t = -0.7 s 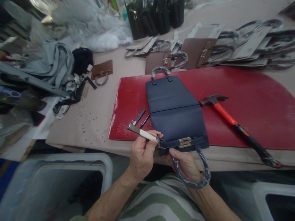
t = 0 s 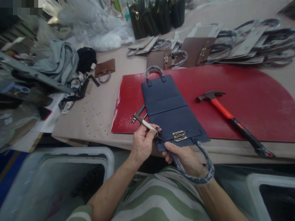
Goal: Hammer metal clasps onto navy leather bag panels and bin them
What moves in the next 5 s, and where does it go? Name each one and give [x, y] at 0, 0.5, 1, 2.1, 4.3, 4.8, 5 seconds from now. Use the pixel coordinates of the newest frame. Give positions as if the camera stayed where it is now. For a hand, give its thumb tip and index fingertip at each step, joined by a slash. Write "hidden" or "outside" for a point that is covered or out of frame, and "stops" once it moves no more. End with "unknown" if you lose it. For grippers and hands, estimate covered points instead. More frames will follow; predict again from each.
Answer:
navy leather bag panel with handles: [169, 110] [170, 111] [168, 110] [168, 110] [175, 102] [175, 100] [176, 100]
two-prong metal punch with white band: [146, 124] [142, 125] [140, 138] [144, 145] [157, 121] stops
left hand: [155, 128]/[157, 127] [153, 130]/[154, 130] [152, 141]/[153, 137] [152, 143]/[154, 139] [161, 125]/[163, 123] stops
right hand: [165, 143]/[164, 149] [163, 148]/[163, 151] [160, 145]/[161, 147] [159, 137]/[158, 134] [169, 135]/[164, 136] [172, 142]/[169, 141] [186, 149]/[182, 151]

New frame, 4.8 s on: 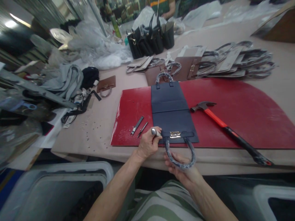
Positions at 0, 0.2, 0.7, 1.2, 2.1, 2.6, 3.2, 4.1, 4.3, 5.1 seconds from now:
navy leather bag panel with handles: [171, 111] [171, 111] [171, 111] [171, 111] [171, 111] [171, 111] [171, 111] [170, 112] [170, 113] [170, 119]
red and black claw hammer: [225, 126] [225, 126] [225, 126] [228, 129] [226, 142] [255, 129] [229, 136] [226, 140] stops
two-prong metal punch with white band: [156, 133] [154, 134] [157, 134] [158, 133] [161, 131] [161, 129] [160, 131] [152, 131] [152, 130] [160, 131]
left hand: [159, 135]/[161, 133] [159, 136]/[160, 134] [160, 136]/[162, 134] [160, 136]/[162, 134] [161, 136]/[164, 134] [161, 136]/[164, 133] [160, 136]/[163, 132] [159, 136]/[160, 134] [156, 133]/[156, 131] [169, 137]/[170, 136]
right hand: [171, 153]/[168, 153] [185, 160]/[181, 163] [240, 137]/[241, 132] [221, 130]/[225, 132] [219, 148]/[227, 154] [223, 144]/[226, 149] [220, 135]/[229, 147] [197, 137]/[197, 136] [197, 138]/[196, 136] [192, 154]/[190, 153]

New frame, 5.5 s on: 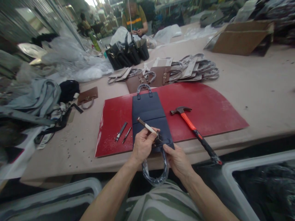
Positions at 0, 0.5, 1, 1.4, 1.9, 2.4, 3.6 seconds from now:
navy leather bag panel with handles: [150, 120] [150, 119] [148, 116] [147, 117] [147, 117] [144, 114] [143, 116]
red and black claw hammer: [195, 131] [195, 131] [195, 131] [195, 131] [195, 131] [195, 131] [203, 120]
two-prong metal punch with white band: [148, 127] [146, 126] [148, 127] [149, 127] [150, 127] [154, 123] [160, 127]
right hand: [163, 145]/[160, 142] [163, 146]/[162, 147] [161, 143]/[160, 144] [159, 143]/[163, 150] [161, 143]/[162, 149] [157, 140]/[158, 142] [194, 114]/[196, 124]

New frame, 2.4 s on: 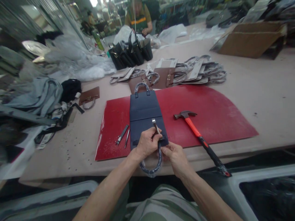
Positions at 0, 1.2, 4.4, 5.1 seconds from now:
navy leather bag panel with handles: [147, 118] [145, 120] [136, 120] [144, 120]
red and black claw hammer: [200, 138] [212, 128] [200, 131] [200, 131]
two-prong metal punch with white band: [156, 128] [163, 132] [108, 133] [108, 133]
left hand: [159, 134]/[162, 132] [162, 140]/[164, 139] [141, 144]/[141, 145] [135, 145]/[140, 144]
right hand: [160, 147]/[161, 148] [202, 123]/[203, 133] [146, 144]/[147, 143] [157, 141]/[156, 143]

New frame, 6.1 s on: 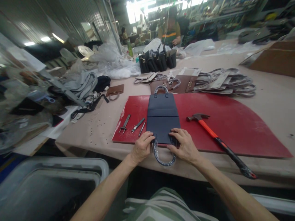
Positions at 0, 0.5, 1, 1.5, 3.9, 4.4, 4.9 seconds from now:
dark flat metal punch: [138, 125] [138, 125] [141, 123] [146, 123] hidden hidden [154, 128]
left hand: [149, 140]/[156, 137] [135, 125]/[137, 124] [138, 127]/[137, 128] [150, 123]/[146, 121] unknown

